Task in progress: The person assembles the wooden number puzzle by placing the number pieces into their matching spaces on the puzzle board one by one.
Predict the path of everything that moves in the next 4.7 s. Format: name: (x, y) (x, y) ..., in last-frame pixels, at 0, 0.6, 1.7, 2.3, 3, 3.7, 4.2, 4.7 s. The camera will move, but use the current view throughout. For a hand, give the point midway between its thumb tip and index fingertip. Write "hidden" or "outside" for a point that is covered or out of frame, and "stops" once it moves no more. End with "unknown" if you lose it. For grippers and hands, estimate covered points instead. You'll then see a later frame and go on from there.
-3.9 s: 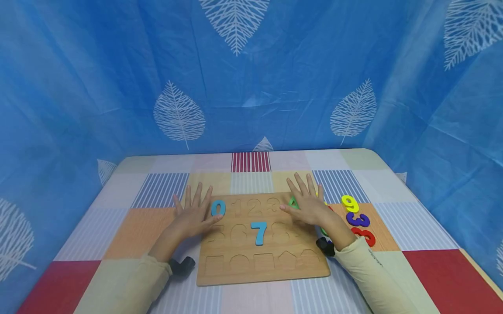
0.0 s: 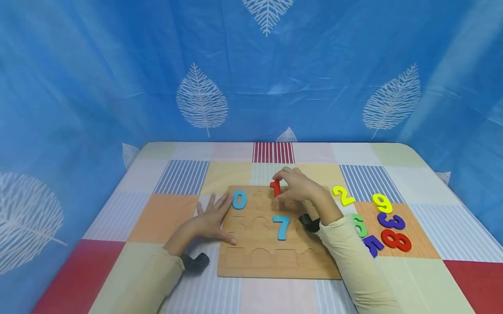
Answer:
red number 1 piece: (276, 188) (261, 192) (258, 200) stops
right hand: (276, 190) (260, 195) (259, 203) (265, 197) (307, 183) (345, 194) stops

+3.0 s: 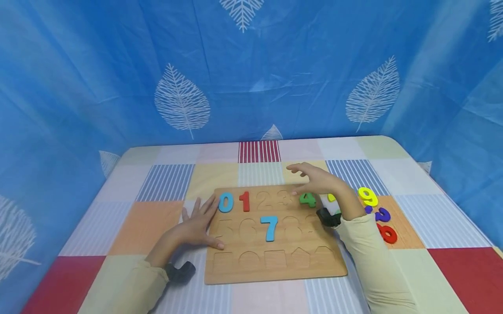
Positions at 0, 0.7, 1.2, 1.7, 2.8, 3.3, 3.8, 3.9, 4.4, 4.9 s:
yellow number 2 piece: (331, 198) (331, 198) (333, 191) (330, 190) (281, 191) (264, 196) (265, 199) stops
right hand: (292, 181) (331, 190) (331, 193) (329, 193) (281, 194) (264, 200) (265, 203) stops

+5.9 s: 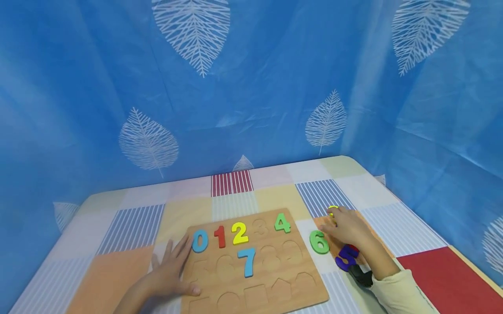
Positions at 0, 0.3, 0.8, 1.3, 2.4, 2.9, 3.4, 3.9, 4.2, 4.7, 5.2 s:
purple number 3 piece: (341, 228) (341, 228) (342, 229) (327, 220) (259, 226) stops
purple number 5 piece: (347, 257) (347, 257) (347, 257) (347, 257) (347, 257) (347, 257) (347, 257) (347, 257) (347, 257) (347, 257) (338, 248)
right hand: (326, 222) (344, 233) (346, 236) (327, 222) (259, 226) (258, 228) (257, 225) (266, 222) (286, 226) (320, 238) (340, 248)

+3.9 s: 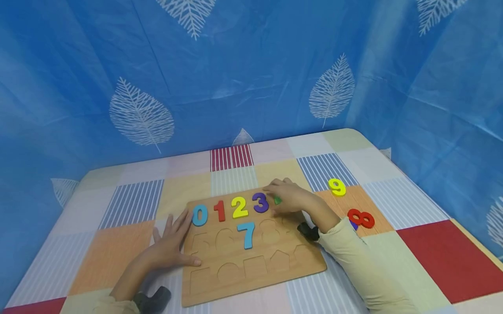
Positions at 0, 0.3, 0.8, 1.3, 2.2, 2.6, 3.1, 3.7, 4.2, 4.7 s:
purple number 5 piece: (354, 226) (354, 226) (354, 226) (345, 229) (343, 232) (343, 232) (343, 232) (343, 230) (311, 219) (242, 222)
green number 6 piece: (319, 216) (319, 216) (319, 216) (319, 216) (319, 216) (319, 216) (310, 215) stops
right hand: (268, 201) (289, 205) (324, 217) (344, 227) (332, 194) (320, 212) (314, 218) (341, 233) (309, 221) (240, 224)

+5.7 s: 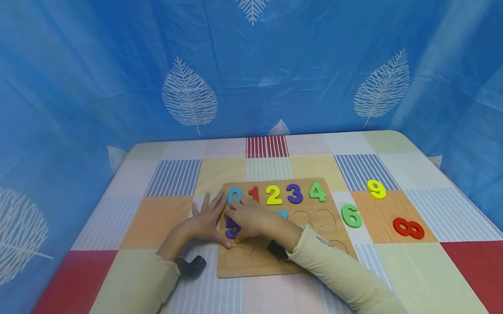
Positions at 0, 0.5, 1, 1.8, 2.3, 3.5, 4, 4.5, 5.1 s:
green number 6 piece: (351, 216) (351, 216) (351, 216) (353, 215) (349, 212) (276, 207) (257, 219) (257, 224) (257, 224)
right hand: (231, 228) (257, 219) (325, 206) (353, 216) (350, 216) (279, 208) (259, 221) (259, 225) (299, 218)

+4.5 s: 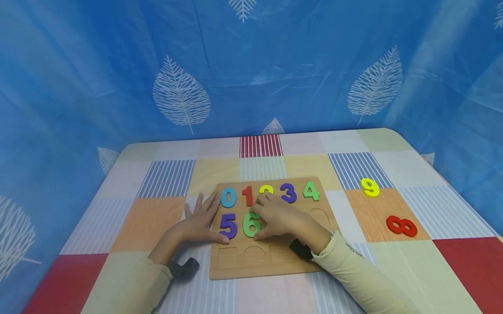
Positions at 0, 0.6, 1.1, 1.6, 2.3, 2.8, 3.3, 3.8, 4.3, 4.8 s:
red number 8 piece: (402, 227) (402, 227) (402, 227) (401, 226) (356, 220) (348, 210) (310, 207) (299, 219) stops
right hand: (254, 226) (294, 218) (346, 213) (400, 226) (357, 223) (348, 211) (309, 210) (298, 221) (298, 223) (321, 199)

